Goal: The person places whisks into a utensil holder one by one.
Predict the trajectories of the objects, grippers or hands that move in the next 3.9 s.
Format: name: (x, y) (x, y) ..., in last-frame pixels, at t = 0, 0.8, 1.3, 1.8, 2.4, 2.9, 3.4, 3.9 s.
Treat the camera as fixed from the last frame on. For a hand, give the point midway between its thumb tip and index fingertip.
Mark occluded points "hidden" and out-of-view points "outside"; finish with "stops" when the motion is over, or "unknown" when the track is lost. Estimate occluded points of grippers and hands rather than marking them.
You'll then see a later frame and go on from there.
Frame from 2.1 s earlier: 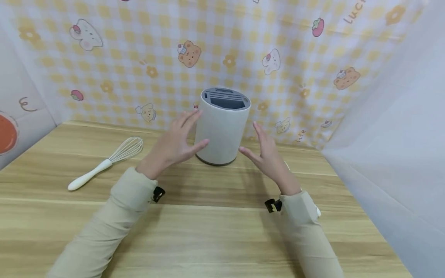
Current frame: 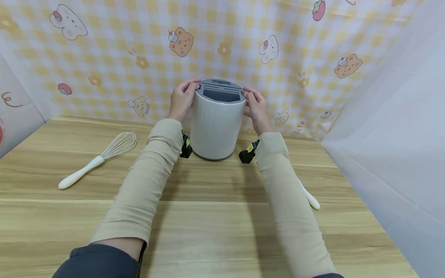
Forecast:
white cylindrical utensil holder: (217, 120) (216, 124) (215, 127) (215, 129) (214, 132) (213, 136) (213, 140) (213, 144)
left hand: (195, 79) (193, 83) (191, 86) (190, 88) (188, 91) (187, 95) (186, 98) (185, 100)
right hand: (243, 88) (243, 91) (241, 95) (241, 98) (242, 100) (242, 103) (244, 107) (244, 112)

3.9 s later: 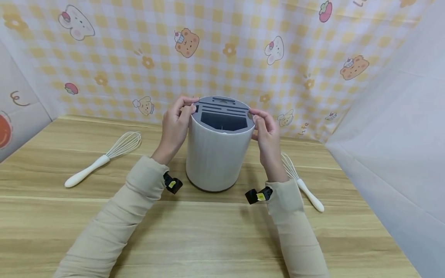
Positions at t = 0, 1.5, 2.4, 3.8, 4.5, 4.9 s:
white cylindrical utensil holder: (218, 144) (217, 155) stops
left hand: (191, 101) (188, 111) (187, 111) (176, 102) (137, 110) (123, 124)
right hand: (250, 113) (252, 122) stops

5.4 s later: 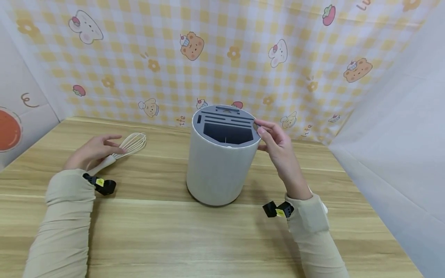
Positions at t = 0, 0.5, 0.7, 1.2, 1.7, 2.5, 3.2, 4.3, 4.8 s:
white whisk: (111, 158) (111, 158) (112, 158) (112, 158) (117, 151) (136, 120) (152, 94) (179, 82) (198, 90)
left hand: (119, 143) (117, 151) (117, 152) (119, 153) (122, 144) (136, 110) (149, 85) (164, 63) (191, 76)

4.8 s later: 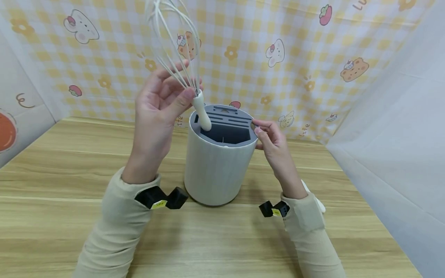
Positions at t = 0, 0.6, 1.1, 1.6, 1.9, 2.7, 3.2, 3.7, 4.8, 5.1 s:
white whisk: (193, 88) (206, 98) (207, 106) (207, 117) (206, 120) (210, 124) stops
left hand: (187, 76) (204, 91) (204, 93) (202, 91) (203, 89) (213, 108) (215, 117) (216, 116) (194, 92) (184, 95)

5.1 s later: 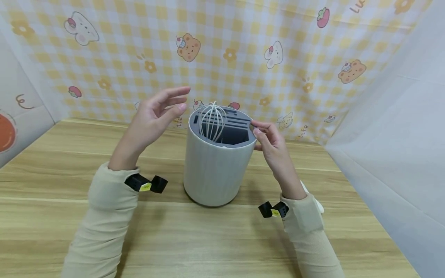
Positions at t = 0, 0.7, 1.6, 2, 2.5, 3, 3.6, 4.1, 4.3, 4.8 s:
white whisk: (303, 185) (303, 185) (303, 185) (303, 185) (303, 185) (303, 185) (303, 185) (299, 182) (299, 181) (300, 176)
left hand: (184, 96) (195, 111) stops
right hand: (252, 126) (252, 126) (258, 121) (278, 119) (286, 135) (284, 150) (283, 162) (283, 168) (284, 168) (287, 162)

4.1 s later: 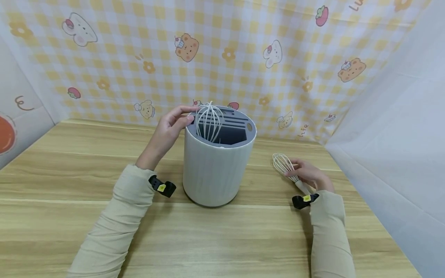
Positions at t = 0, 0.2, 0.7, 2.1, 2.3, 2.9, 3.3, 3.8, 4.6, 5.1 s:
white whisk: (297, 181) (297, 181) (298, 176) (302, 139) (305, 134) (309, 123) (303, 110) (256, 116) (235, 128) (238, 128)
right hand: (283, 168) (284, 168) (286, 162) (308, 119) (318, 112) (340, 101) (338, 91) (280, 97) (242, 110) (236, 118)

